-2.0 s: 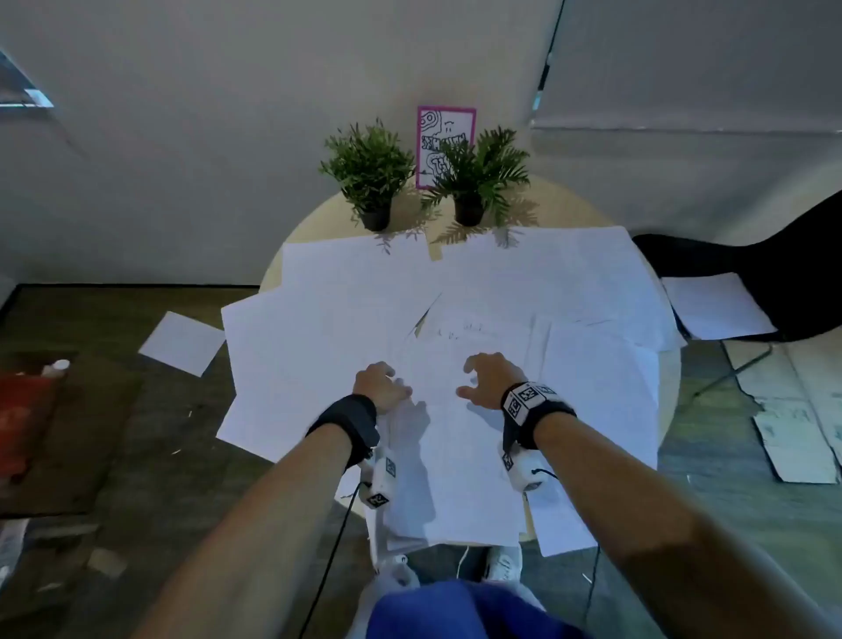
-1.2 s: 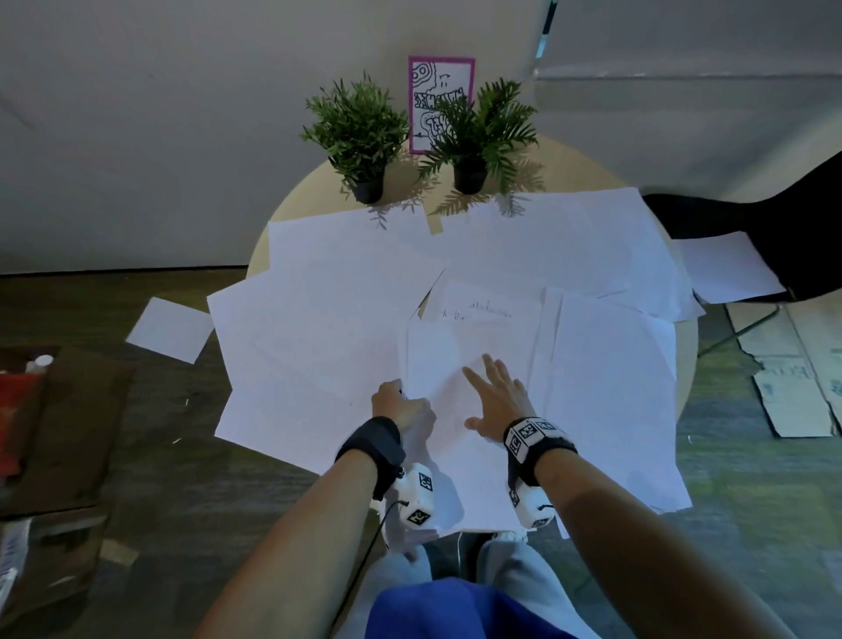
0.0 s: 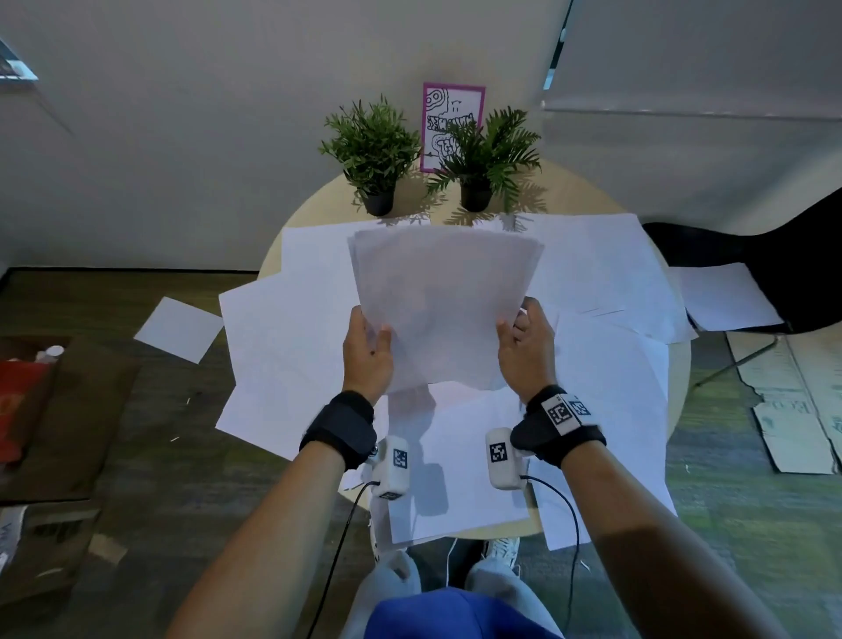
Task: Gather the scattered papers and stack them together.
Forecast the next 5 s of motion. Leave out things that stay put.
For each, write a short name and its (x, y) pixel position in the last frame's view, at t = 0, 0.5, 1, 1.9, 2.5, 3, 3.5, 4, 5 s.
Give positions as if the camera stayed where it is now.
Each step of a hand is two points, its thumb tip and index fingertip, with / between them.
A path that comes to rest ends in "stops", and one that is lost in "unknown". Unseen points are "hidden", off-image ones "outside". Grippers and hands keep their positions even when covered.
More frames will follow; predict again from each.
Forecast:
stack of white papers: (443, 306) (377, 358) (364, 389) (348, 404) (364, 403) (344, 397) (350, 401) (348, 402) (336, 398)
white paper sheet: (454, 455) (462, 434) (448, 408) (419, 320) (364, 394) hidden hidden hidden hidden
white paper sheet: hidden hidden hidden hidden (450, 444) (458, 431) (450, 413) (429, 309) (348, 401)
left hand: (384, 326)/(383, 312) (321, 357)/(325, 356) (308, 387)/(310, 388) (331, 396)/(327, 397) (342, 397)/(329, 389) (299, 406)/(283, 389) (303, 412)/(281, 394) (310, 401)/(298, 406) (312, 410)/(289, 391)
right hand: (500, 320)/(503, 306) (453, 416)/(495, 388) (458, 410)/(494, 395) (473, 286)/(491, 269) (396, 361)/(419, 351) (463, 392)/(504, 370) (464, 400)/(484, 386) (441, 282)/(454, 275) (379, 371)/(394, 351)

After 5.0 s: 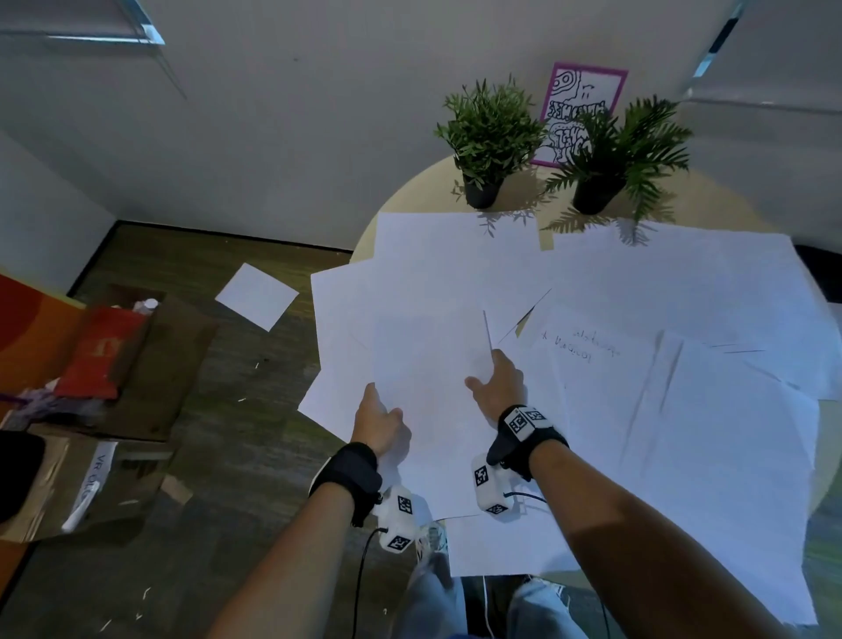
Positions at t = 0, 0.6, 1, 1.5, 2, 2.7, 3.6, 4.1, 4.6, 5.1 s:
stack of white papers: (434, 408) (444, 409) (443, 408) (436, 410) (450, 409) (456, 420) (458, 408) (542, 401) (577, 412) (579, 415)
white paper sheet: (520, 468) (520, 468) (525, 469) (525, 462) (562, 377) (462, 401) hidden hidden hidden hidden
white paper sheet: (724, 468) (724, 468) (724, 468) (724, 468) (724, 468) (724, 468) (724, 468) (724, 468) (730, 474) (754, 456)
left hand: (397, 410)/(374, 385) (405, 401)/(377, 385) (393, 408)/(379, 388) (393, 410)/(378, 390) (399, 412)/(389, 403) (390, 368)/(392, 384) (403, 409)/(404, 392) (494, 385)/(493, 360) (537, 394)/(530, 371) (535, 398)/(530, 375)
right hand: (469, 379)/(486, 359) (485, 373)/(504, 356) (515, 409)/(567, 389) (518, 411)/(569, 386) (598, 335)/(601, 335) (505, 345)/(510, 346) (591, 381)/(603, 376) (709, 435)/(728, 432) (739, 488)/(814, 506) (838, 485)/(839, 474)

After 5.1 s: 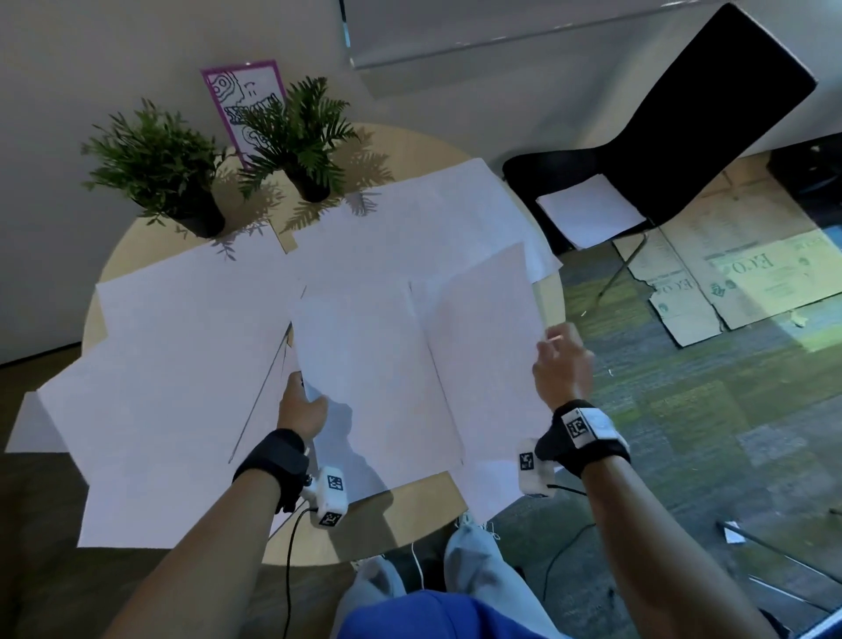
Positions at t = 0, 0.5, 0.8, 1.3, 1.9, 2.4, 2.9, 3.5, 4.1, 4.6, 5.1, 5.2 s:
stack of white papers: (372, 389) (354, 399) (364, 388) (372, 386) (373, 384) (353, 399) (369, 391) (376, 386) stops
white paper sheet: (489, 356) (402, 351) (363, 384) hidden hidden hidden hidden hidden hidden hidden hidden hidden
white paper sheet: hidden hidden (490, 365) (484, 366) (475, 361) (407, 296) (368, 387) hidden hidden hidden hidden hidden
white paper sheet: hidden hidden hidden hidden hidden (492, 479) (492, 479) (474, 394) (475, 400) (468, 289) (391, 376) (379, 383)
left hand: (325, 396)/(315, 377) (292, 362)/(317, 374) (339, 377)/(321, 382) (330, 393)/(316, 393) (332, 393)/(318, 399) (298, 367)/(309, 382) (330, 380)/(325, 392) (336, 397)/(319, 391) (335, 398)/(315, 391) (337, 401)/(312, 396) (305, 361)/(314, 384) (328, 374)/(317, 384)
right hand: (545, 347)/(544, 339) (464, 324)/(467, 309) (418, 364)/(423, 352) (469, 381)/(521, 366) (526, 350)/(525, 352) (481, 272)/(481, 270) (422, 364)/(426, 358) (471, 377)/(520, 359) (491, 366)/(504, 359) (530, 257)/(529, 248) (444, 326)/(456, 318) (436, 343)/(441, 335)

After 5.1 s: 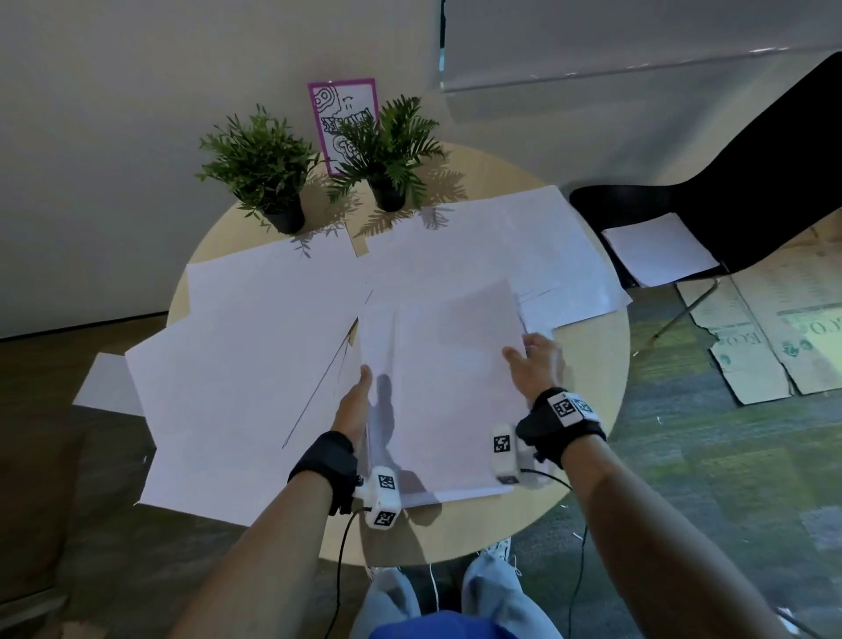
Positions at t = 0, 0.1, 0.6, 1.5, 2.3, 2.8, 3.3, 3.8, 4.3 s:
stack of white papers: (428, 402) (432, 399) (428, 397) (482, 405) (298, 404) (301, 413) (295, 421) (302, 417) (304, 417)
white sheet with handwriting: hidden hidden hidden (388, 368) (416, 382) (421, 367) (372, 350) (298, 415) (302, 414)
left hand: (369, 362)/(368, 385) (387, 377)/(371, 386) (395, 400)/(368, 383) (444, 406)/(417, 380) (264, 417)/(249, 395) (260, 430)/(247, 414) (244, 405)/(234, 413) (257, 417)/(245, 418) (260, 428)/(250, 428)
right hand: (506, 346)/(518, 340) (495, 362)/(500, 355) (472, 370)/(495, 354) (508, 374)/(543, 372) (428, 371)/(483, 345) (478, 336)/(478, 334) (426, 280)/(426, 277) (349, 360)/(351, 359) (403, 357)/(432, 347)

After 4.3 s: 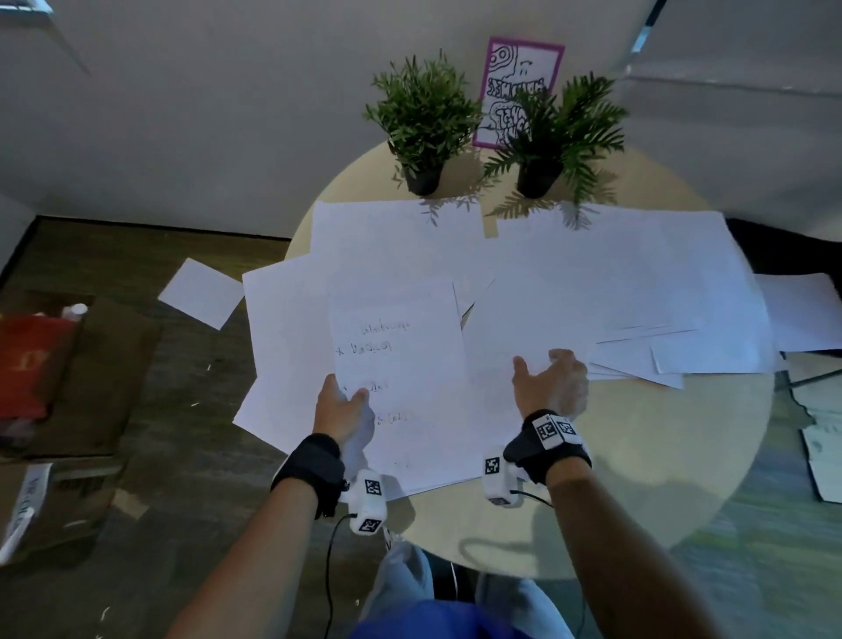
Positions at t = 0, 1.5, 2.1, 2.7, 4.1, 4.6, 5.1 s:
stack of white papers: (405, 389) (413, 392) (412, 395) (405, 383) (414, 390) (413, 388) (419, 404)
white paper sheet: (520, 362) (513, 296) (425, 372) (405, 383) hidden hidden hidden
white paper sheet: hidden hidden (580, 282) (580, 282) (580, 282) (576, 272) (418, 355)
left hand: (363, 388)/(351, 384) (369, 391)/(341, 384) (327, 358)/(343, 379) (359, 396)/(352, 395) (367, 401)/(339, 404) (366, 406)/(338, 410) (346, 386)/(356, 403)
right hand: (518, 358)/(550, 356) (585, 277)/(576, 289) (480, 330)/(499, 347) (449, 348)/(464, 341) (480, 359)/(501, 314) (537, 331)/(522, 318) (503, 416)/(466, 417)

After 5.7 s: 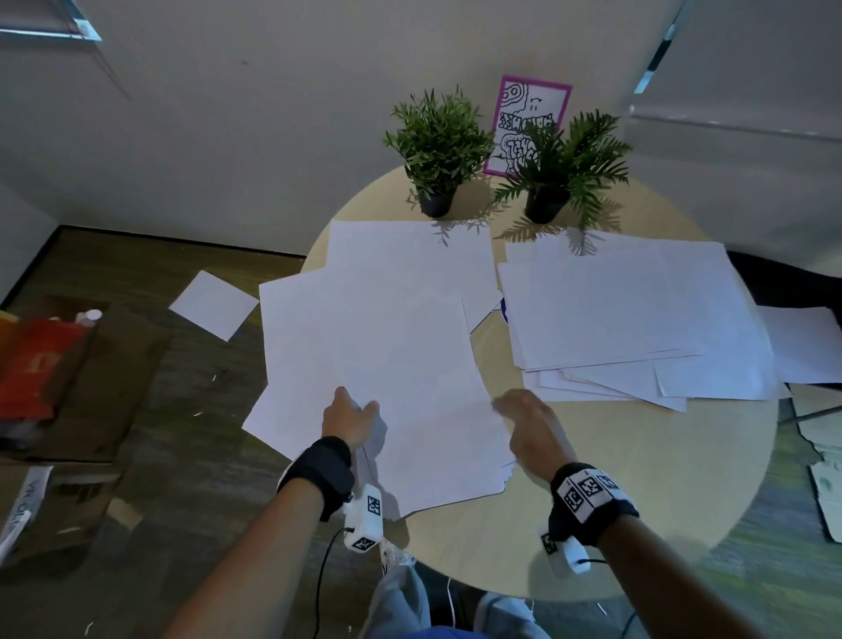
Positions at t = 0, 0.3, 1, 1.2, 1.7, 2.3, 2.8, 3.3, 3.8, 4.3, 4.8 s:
stack of white papers: (421, 406) (416, 405) (415, 407) (416, 407) (419, 407) (423, 415) (425, 411) (420, 408) (438, 395) (447, 397) (444, 410)
white paper sheet: (599, 310) (599, 310) (601, 310) (600, 310) (604, 307) (434, 379) (424, 407) hidden hidden hidden hidden
white paper sheet: hidden hidden hidden hidden hidden (600, 307) (600, 307) (600, 307) (600, 307) (603, 309) (460, 360)
left hand: (374, 402)/(354, 408) (377, 400)/(350, 395) (375, 407)/(347, 399) (374, 407)/(348, 397) (374, 408)/(353, 401) (352, 374)/(351, 399) (374, 412)/(357, 413) (385, 411)/(370, 402) (396, 391)/(386, 374) (404, 399)/(393, 382) (384, 355)/(398, 377)
right hand: (526, 431)/(492, 408) (476, 415)/(484, 390) (530, 349)/(535, 349) (530, 353)/(536, 350) (556, 360)/(543, 353) (495, 471)/(462, 461) (473, 452)/(485, 402) (461, 394)/(486, 367) (523, 349)/(548, 337) (548, 355)/(548, 348) (532, 440)/(496, 415)

